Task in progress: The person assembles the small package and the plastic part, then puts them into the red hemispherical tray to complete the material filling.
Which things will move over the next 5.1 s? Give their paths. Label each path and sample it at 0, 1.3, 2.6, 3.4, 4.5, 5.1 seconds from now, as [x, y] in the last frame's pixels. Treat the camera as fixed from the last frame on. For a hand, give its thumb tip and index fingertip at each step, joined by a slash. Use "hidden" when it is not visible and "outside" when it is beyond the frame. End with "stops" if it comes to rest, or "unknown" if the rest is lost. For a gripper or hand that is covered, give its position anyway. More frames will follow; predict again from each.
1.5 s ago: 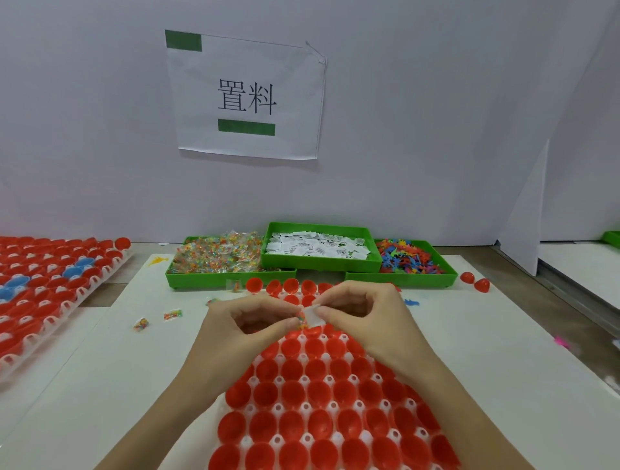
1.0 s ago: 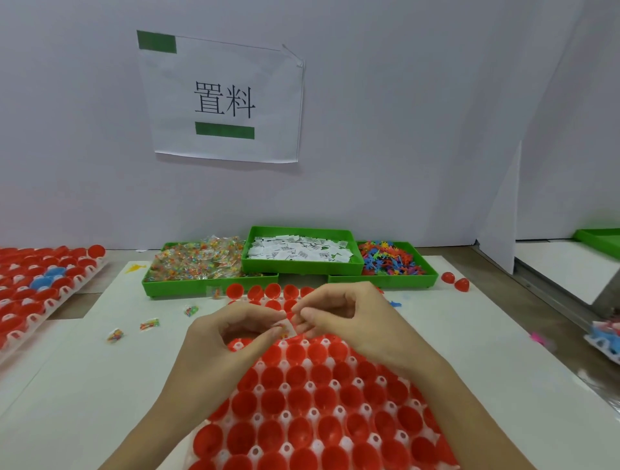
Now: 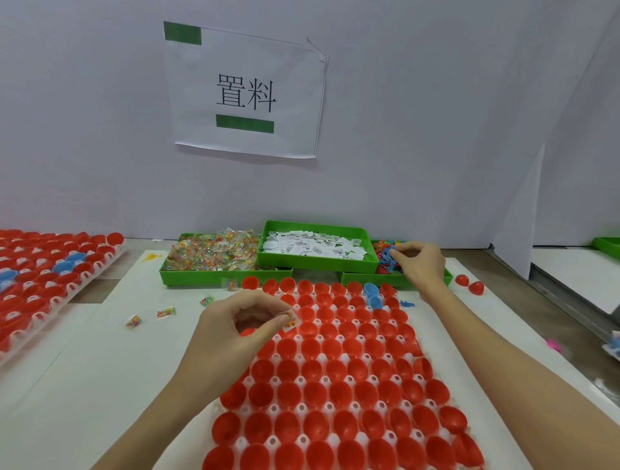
small clear candy packet: [290, 324] [315, 330] hidden hidden [251, 284] [251, 284]
small blue plastic toy: [387, 254] [318, 324] hidden hidden hidden hidden
left hand: [287, 321]/[289, 312] [313, 334]/[311, 320] [249, 313]/[261, 298] [245, 308]/[259, 299] [245, 309]/[259, 296] [237, 293]/[250, 293]
right hand: [391, 250]/[394, 251] [317, 336]/[316, 326] [245, 281]/[254, 276] [248, 281]/[253, 279] [253, 271]/[257, 268] [362, 268]/[348, 282]

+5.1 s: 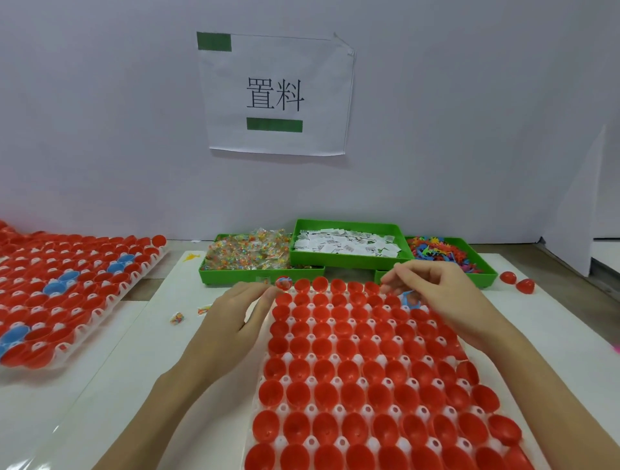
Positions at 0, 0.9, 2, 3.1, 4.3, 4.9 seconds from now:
small clear candy packet: hidden hidden hidden hidden [347, 333] [340, 344]
small white paper slip: hidden hidden hidden hidden [342, 323] [342, 336]
left hand: [271, 292]/[283, 292] [272, 273]/[272, 275] [272, 288]/[273, 278] [281, 294]/[278, 290] [342, 343]/[343, 330] [339, 335]/[338, 324]
right hand: [397, 266]/[382, 281] [408, 266]/[393, 284] [418, 262]/[404, 266] [389, 254]/[388, 253] [349, 322]/[341, 324] [405, 269]/[390, 273]

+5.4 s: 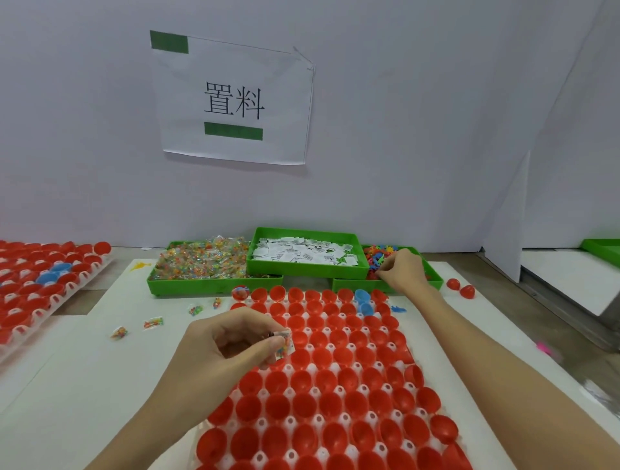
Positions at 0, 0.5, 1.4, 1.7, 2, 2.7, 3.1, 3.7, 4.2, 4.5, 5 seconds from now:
small clear candy packet: [282, 347] [278, 340] [302, 348] [315, 332] [302, 313] [260, 290] [255, 296] stops
small white paper slip: [285, 339] [276, 332] [303, 342] [316, 323] [305, 307] hidden hidden hidden hidden hidden hidden
small blue plastic toy: hidden [376, 257] [299, 357] [308, 344] [294, 320] hidden hidden hidden hidden hidden [256, 293]
left hand: [280, 344]/[282, 333] [278, 337]/[278, 327] [296, 350]/[296, 335] [267, 329]/[275, 314] [248, 319]/[267, 309] [253, 326]/[268, 310] [253, 323]/[268, 313] [252, 324]/[267, 314] [253, 326]/[267, 316] [253, 326]/[265, 315] [241, 313]/[263, 309]
right hand: [378, 272]/[380, 271] [379, 248]/[379, 248] [302, 354]/[297, 345] [317, 337]/[311, 322] [302, 319]/[300, 311] [258, 291]/[262, 282] [253, 296]/[258, 289] [256, 293]/[256, 290] [258, 297]/[255, 293] [252, 295]/[256, 290] [304, 276]/[300, 288]

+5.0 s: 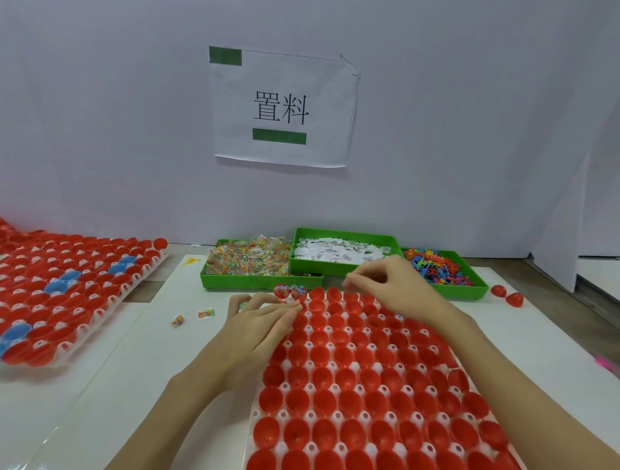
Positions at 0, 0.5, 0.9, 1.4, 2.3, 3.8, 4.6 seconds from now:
left hand: [291, 308]/[307, 305] [254, 280]/[264, 281] [255, 265]/[266, 252] [255, 265]/[258, 263] [295, 298]/[296, 286] [305, 319]/[308, 310] [303, 320]/[307, 311]
right hand: [348, 275]/[343, 287] [393, 297]/[386, 312] [397, 294]/[389, 309] [400, 293]/[392, 308] [409, 289]/[398, 301] [381, 246]/[376, 254] [376, 242]/[377, 247]

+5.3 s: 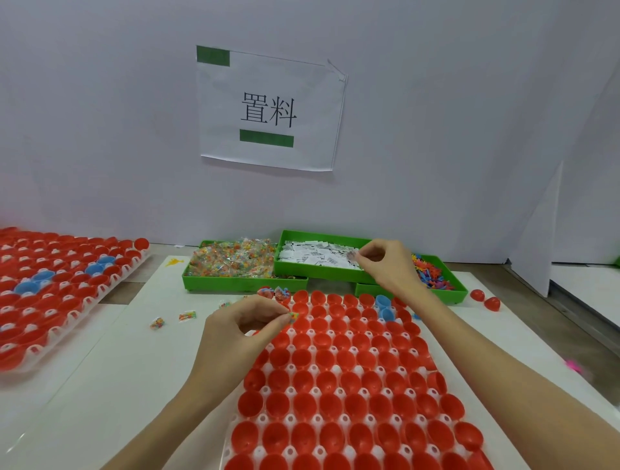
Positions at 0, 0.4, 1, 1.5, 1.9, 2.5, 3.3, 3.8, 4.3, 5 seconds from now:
small clear candy packet: [294, 316] [317, 338] [309, 335] [299, 329] [301, 332] [312, 338] [313, 341] [306, 281] [300, 279] [300, 291]
small white paper slip: [353, 256] [320, 332] [308, 328] [299, 324] [301, 326] hidden hidden hidden hidden hidden
small blue plastic toy: hidden hidden hidden hidden [409, 253] [314, 324] [320, 329] hidden hidden hidden
left hand: [290, 320]/[290, 315] [310, 335]/[315, 327] [304, 332]/[312, 325] [295, 325]/[302, 321] [299, 328]/[305, 324] [307, 333]/[307, 327] [311, 333]/[312, 326] [301, 326]/[310, 307] [304, 323]/[312, 306] [305, 315]/[316, 310]
right hand: [353, 254]/[357, 256] [320, 335]/[319, 332] [411, 268]/[401, 271] [396, 276]/[393, 270] [415, 253]/[414, 248] [317, 333]/[316, 327] [313, 339]/[311, 336] [308, 281]/[310, 280] [300, 279]/[306, 281] [303, 288]/[304, 284]

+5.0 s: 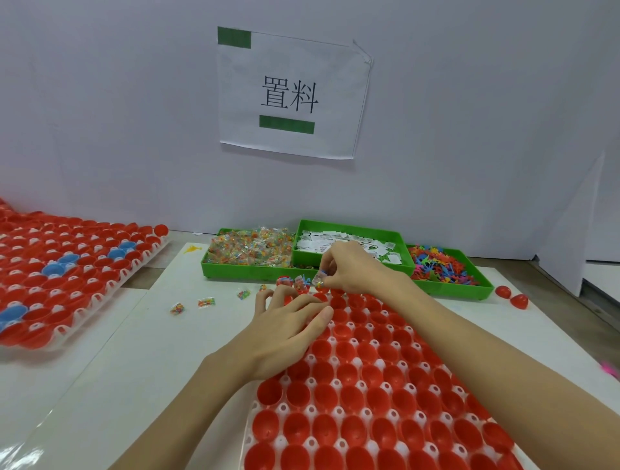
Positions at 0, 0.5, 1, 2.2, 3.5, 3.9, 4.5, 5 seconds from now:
small clear candy packet: hidden hidden hidden hidden hidden [252, 251] [320, 305] [315, 308]
left hand: [327, 305]/[335, 300] [327, 311]/[334, 300] [330, 314]/[334, 303] [324, 305]/[337, 298] [278, 258]/[279, 256] [255, 252]/[259, 246] [311, 310]/[322, 297] [308, 316]/[317, 302]
right hand: [322, 278]/[323, 275] [314, 279]/[319, 279] [321, 279]/[317, 274] [343, 257]/[338, 261] [419, 282]/[405, 297] [416, 283]/[405, 299] [417, 284]/[403, 292] [382, 251]/[383, 250]

